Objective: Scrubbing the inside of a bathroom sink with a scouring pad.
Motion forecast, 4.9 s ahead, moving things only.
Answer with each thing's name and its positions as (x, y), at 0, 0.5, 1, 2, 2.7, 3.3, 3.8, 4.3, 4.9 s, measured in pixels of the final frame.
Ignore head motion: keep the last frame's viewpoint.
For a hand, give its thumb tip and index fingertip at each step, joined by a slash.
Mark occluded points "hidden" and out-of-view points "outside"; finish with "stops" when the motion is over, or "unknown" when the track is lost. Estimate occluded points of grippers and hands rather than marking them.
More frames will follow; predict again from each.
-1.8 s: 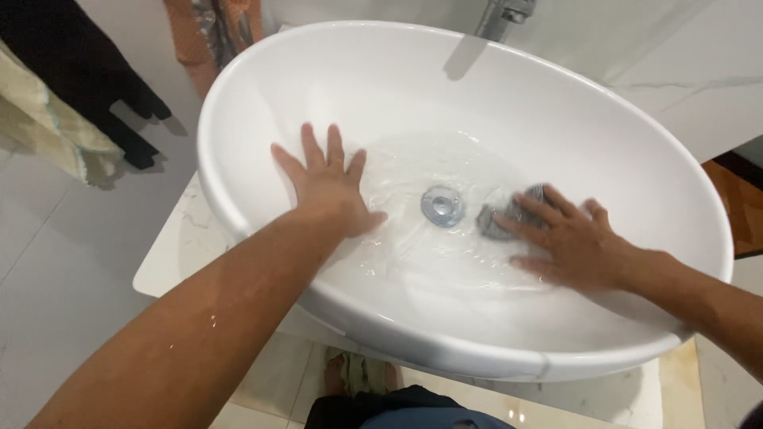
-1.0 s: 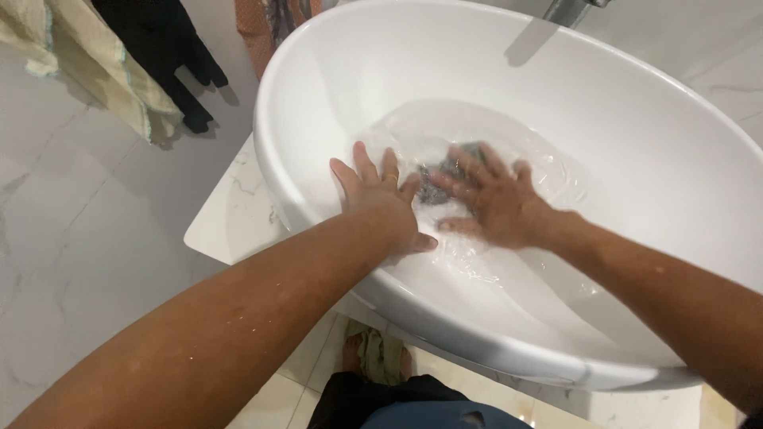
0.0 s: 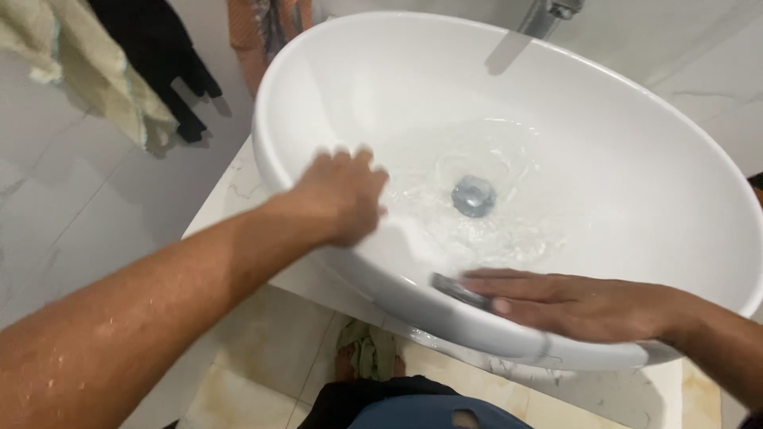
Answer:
gray mesh scouring pad: (467, 292) (354, 142) (532, 113) (362, 204) (503, 169) (466, 252) (457, 177) (589, 218) (375, 208)
left hand: (385, 214)/(374, 187) (353, 174)/(332, 127) (362, 195)/(341, 136) (350, 191)/(323, 158) (348, 188)/(325, 162) (346, 188)/(323, 163) (347, 188)/(323, 167) (348, 190)/(327, 166) (343, 198)/(330, 143)
right hand: (501, 304)/(475, 288) (333, 193)/(318, 148) (535, 161)/(515, 128) (367, 243)/(354, 204) (496, 216)/(485, 173) (476, 292)/(456, 250) (456, 220)/(440, 174) (584, 272)/(571, 231) (387, 241)/(367, 203)

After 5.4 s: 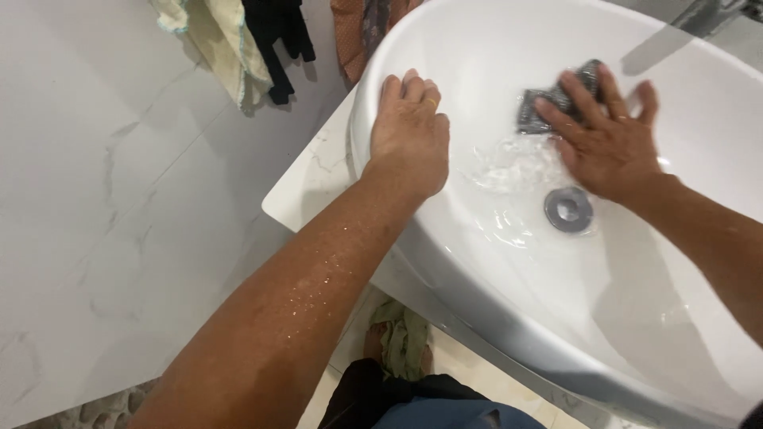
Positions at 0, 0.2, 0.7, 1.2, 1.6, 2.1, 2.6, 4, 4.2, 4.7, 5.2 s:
gray mesh scouring pad: (559, 101) (660, 131) (654, 296) (605, 266) (642, 234) (652, 161) (478, 57) outside (753, 102) (481, 106) (612, 312)
left hand: (424, 156)/(424, 122) (425, 152)/(427, 121) (449, 181)/(446, 118) (655, 321)/(662, 275) (683, 283)/(719, 256) (656, 214)/(710, 186) (500, 124)/(538, 86) outside (724, 160)/outside (508, 168)/(538, 110) (653, 339)/(600, 296)
right hand: (551, 146)/(538, 106) (643, 180)/(633, 138) (662, 325)/(643, 284) (687, 323)/(652, 290) outside outside outside outside outside (761, 312)/(755, 312) outside

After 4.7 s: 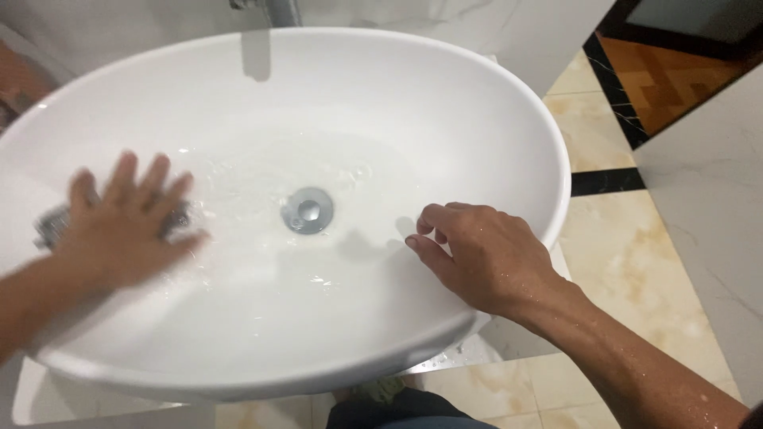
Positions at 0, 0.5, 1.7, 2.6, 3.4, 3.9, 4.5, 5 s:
gray mesh scouring pad: (113, 223) (346, 307) (128, 287) (215, 312) (151, 314) (82, 273) (104, 272) (349, 320)
left hand: (208, 238)/(191, 174) (365, 321)/(354, 285) (163, 389)/(185, 352) (223, 351)/(221, 361) (154, 355)/(164, 347) (129, 353)/(144, 321) (149, 338)/(171, 311) (360, 362)/(346, 381)
right hand: (413, 243)/(425, 237) (402, 243)/(415, 237) (410, 242)/(426, 251) (416, 238)/(433, 239) (424, 239)/(437, 242) (422, 238)/(436, 240) (424, 241)/(439, 242) (426, 246)/(443, 245)

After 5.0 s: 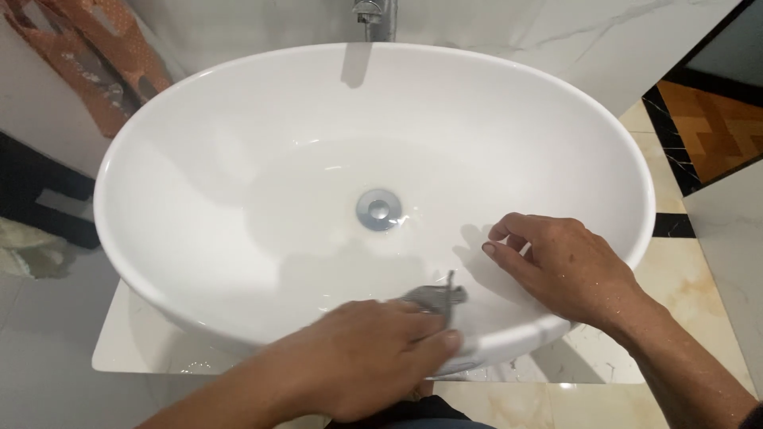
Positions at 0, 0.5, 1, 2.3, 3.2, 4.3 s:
gray mesh scouring pad: (423, 305) (460, 304) (454, 301) (541, 281) (591, 201) (588, 262)
left hand: (438, 341)/(413, 363) (492, 344)/(468, 348) (490, 396)/(480, 332) (600, 415)/(564, 294) (665, 263)/(631, 204) (604, 237)/(600, 225)
right hand: (492, 250)/(505, 252) (493, 253)/(504, 252) (514, 222)/(520, 227) (648, 158)/(633, 166) (647, 130)/(626, 155) (634, 141)/(616, 156)

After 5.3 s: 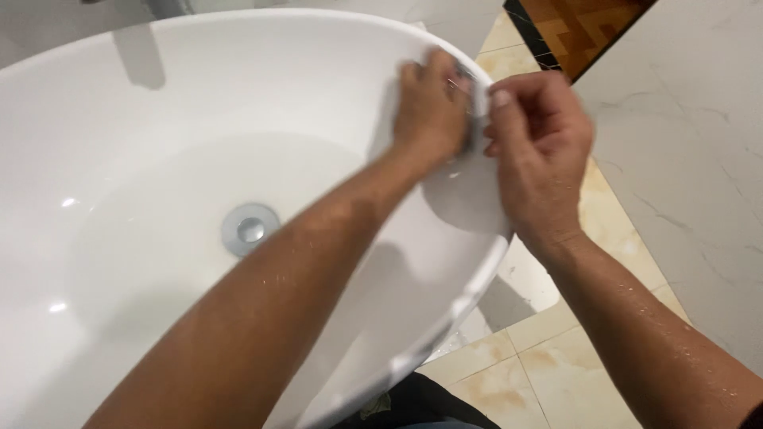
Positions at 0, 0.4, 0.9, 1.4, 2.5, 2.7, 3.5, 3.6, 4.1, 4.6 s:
gray mesh scouring pad: (455, 100) (481, 199) (355, 82) (379, 61) (378, 54) (384, 59) (382, 145) (342, 121) (389, 127) (423, 239)
left hand: (467, 87)/(457, 79) (488, 163)/(480, 153) (367, 68)/(358, 61) (387, 42)/(381, 35) (355, 32)/(338, 14) (381, 39)/(373, 27) (387, 133)/(384, 129) (346, 104)/(342, 105) (396, 116)/(388, 113) (442, 259)/(433, 232)
right hand: (510, 93)/(500, 102) (490, 106)/(484, 115) (486, 105)/(481, 115) (483, 104)/(480, 114) (474, 107)/(470, 115) (479, 107)/(473, 117) (483, 107)/(475, 115) (484, 107)/(477, 116) (486, 109)/(478, 116) (492, 106)/(485, 114)

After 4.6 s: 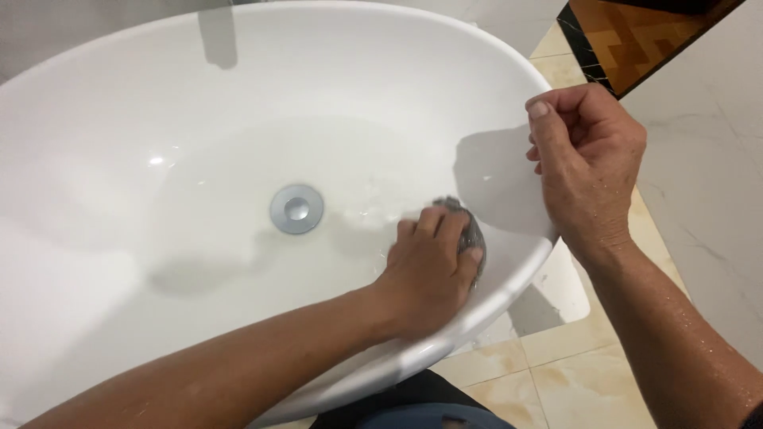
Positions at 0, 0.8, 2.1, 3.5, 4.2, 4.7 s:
gray mesh scouring pad: (455, 236) (517, 210) (438, 280) (113, 296) (93, 248) (83, 262)
left hand: (475, 256)/(466, 230) (545, 239)/(526, 194) (445, 307)/(442, 281) (134, 351)/(136, 319) (140, 306)/(125, 262) (101, 309)/(86, 249)
right hand: (540, 106)/(531, 114) (573, 100)/(563, 111) (551, 106)/(544, 114) (549, 109)/(541, 112) (555, 108)/(546, 115) (549, 113)/(541, 117)

